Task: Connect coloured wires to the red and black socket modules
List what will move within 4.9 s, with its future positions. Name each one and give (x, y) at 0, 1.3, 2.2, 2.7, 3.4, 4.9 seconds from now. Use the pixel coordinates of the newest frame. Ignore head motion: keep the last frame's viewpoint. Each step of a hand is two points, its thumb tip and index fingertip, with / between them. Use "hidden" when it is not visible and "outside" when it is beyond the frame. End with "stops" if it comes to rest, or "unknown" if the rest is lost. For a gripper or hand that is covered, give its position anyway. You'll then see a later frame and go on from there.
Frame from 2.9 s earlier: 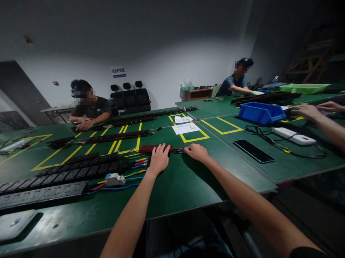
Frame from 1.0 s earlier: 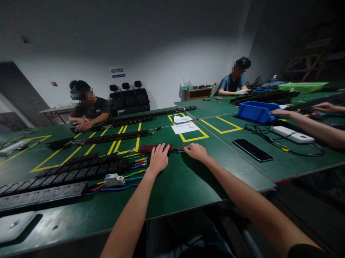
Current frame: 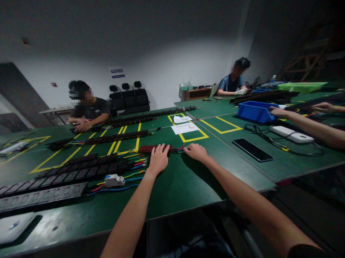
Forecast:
right hand: (184, 148)/(188, 153) (185, 148)/(187, 153) (185, 148)/(188, 153) (189, 144)/(192, 146) (187, 149)/(189, 150) (187, 149)/(189, 151)

